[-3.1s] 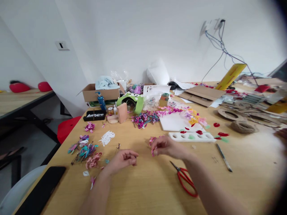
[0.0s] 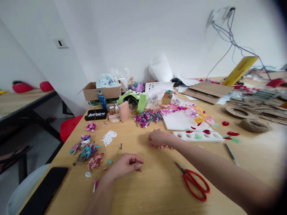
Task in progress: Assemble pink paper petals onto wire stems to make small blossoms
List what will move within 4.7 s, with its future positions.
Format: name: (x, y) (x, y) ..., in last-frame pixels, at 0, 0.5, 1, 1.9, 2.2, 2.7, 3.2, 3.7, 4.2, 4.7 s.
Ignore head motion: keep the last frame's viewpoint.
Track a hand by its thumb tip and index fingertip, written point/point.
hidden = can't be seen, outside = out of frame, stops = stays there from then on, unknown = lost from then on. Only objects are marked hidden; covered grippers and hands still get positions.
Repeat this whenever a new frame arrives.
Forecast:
magenta paper petal: hidden hidden hidden hidden hidden hidden (109, 168) (118, 157) (117, 157) (115, 156)
left hand: (143, 166)/(143, 165) (144, 167)/(145, 166) (123, 145)/(127, 147) (81, 138)/(86, 141) (86, 139)/(92, 142) (89, 140)/(94, 143) (103, 145)/(107, 148) (116, 156)/(117, 154) (116, 157)/(116, 157) (113, 153)/(115, 156)
right hand: (150, 144)/(153, 146) (147, 142)/(153, 146) (132, 152)/(132, 156) (103, 181)/(98, 183) (100, 185)/(97, 189) (104, 175)/(106, 178) (111, 164)/(112, 168) (119, 155)/(121, 156) (117, 155)/(118, 157) (117, 156)/(118, 159)

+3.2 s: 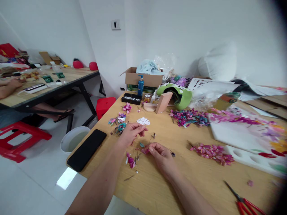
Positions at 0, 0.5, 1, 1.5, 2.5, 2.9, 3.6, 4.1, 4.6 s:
magenta paper petal: (146, 150) (157, 143) (156, 143) (154, 142) (154, 142) (153, 137) (151, 134) (152, 133) (150, 131)
left hand: (146, 126)/(148, 131) (155, 142)/(155, 140) (156, 142)/(154, 143) (154, 138)/(153, 141) (156, 147)/(152, 147) (154, 139)/(151, 140) (152, 136)/(152, 131) (153, 136)/(151, 132) (150, 134)/(149, 132)
right hand: (150, 147)/(148, 151) (160, 142)/(160, 144) (159, 142)/(157, 144) (159, 142)/(157, 145) (157, 142)/(158, 147) (152, 143)/(156, 150) (152, 146)/(156, 153) (161, 137)/(160, 149) (156, 153)/(153, 154)

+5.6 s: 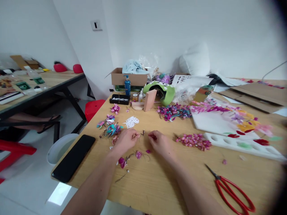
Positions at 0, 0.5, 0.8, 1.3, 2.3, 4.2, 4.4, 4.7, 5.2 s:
short brown wrapped wire stem: (143, 133) (142, 132) (144, 133) (146, 138) (149, 140) hidden hidden hidden hidden
left hand: (139, 136)/(140, 138) (137, 133)/(139, 135) (140, 133)/(141, 133) (145, 136)/(145, 136) (147, 140)/(146, 140) (140, 134)/(139, 136) (142, 136)/(140, 137) (144, 141)/(144, 143) (143, 142)/(145, 143)
right hand: (152, 136)/(149, 137) (147, 133)/(146, 135) (149, 136)/(149, 138) (151, 139)/(150, 142) (150, 142)/(149, 144) unknown

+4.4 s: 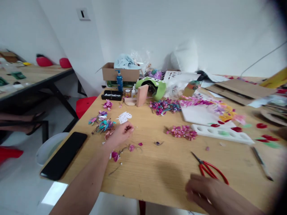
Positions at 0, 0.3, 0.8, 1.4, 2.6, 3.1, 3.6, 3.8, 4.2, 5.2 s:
left hand: (133, 130)/(132, 131) (136, 135)/(136, 136) (135, 136)/(137, 137) (130, 124)/(131, 120) (124, 121)/(125, 116) (125, 122)/(127, 118) (126, 123)/(128, 120) (126, 124)/(128, 120) (128, 124)/(130, 121) (136, 135)/(136, 137)
right hand: (189, 191)/(193, 203) (144, 136)/(142, 138) (140, 137)/(141, 142) (143, 137)/(144, 144) (125, 148)/(122, 150) (129, 144)/(128, 149) (127, 153)/(127, 152) (125, 154)/(127, 153) (132, 142)/(131, 146) (138, 130)/(136, 137)

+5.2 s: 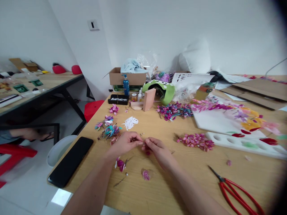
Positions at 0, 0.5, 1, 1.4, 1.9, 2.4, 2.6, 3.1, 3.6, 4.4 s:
left hand: (143, 143)/(144, 145) (143, 144)/(143, 146) (142, 147)/(142, 148) (142, 157)/(145, 158) (139, 153)/(143, 155) (138, 152)/(142, 153) (140, 151)/(143, 153) (138, 137)/(139, 139) (138, 137)/(140, 139) (140, 137)/(140, 140)
right hand: (145, 138)/(144, 146) (144, 143)/(147, 150) (158, 160)/(160, 165) (162, 166)/(160, 170) (150, 151)/(148, 155) (163, 168)/(163, 171) (152, 169)/(157, 168) (127, 167)/(125, 169) (127, 167)/(126, 168) (138, 152)/(138, 153)

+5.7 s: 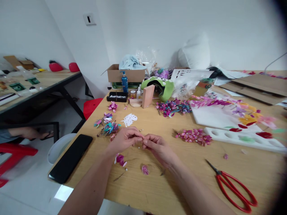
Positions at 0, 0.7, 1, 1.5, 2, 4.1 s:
pearl-tipped wire stem: (142, 141) (139, 145) (142, 151) hidden hidden (140, 149)
left hand: (143, 139)/(145, 139) (139, 135)/(139, 135) (145, 153)/(147, 154) (143, 151)/(148, 152) (144, 151)/(148, 150) (134, 128)/(136, 124)
right hand: (144, 141)/(143, 143) (147, 144)/(150, 149) (159, 161)/(156, 166) (160, 168)/(157, 169) (158, 163)/(154, 167) outside

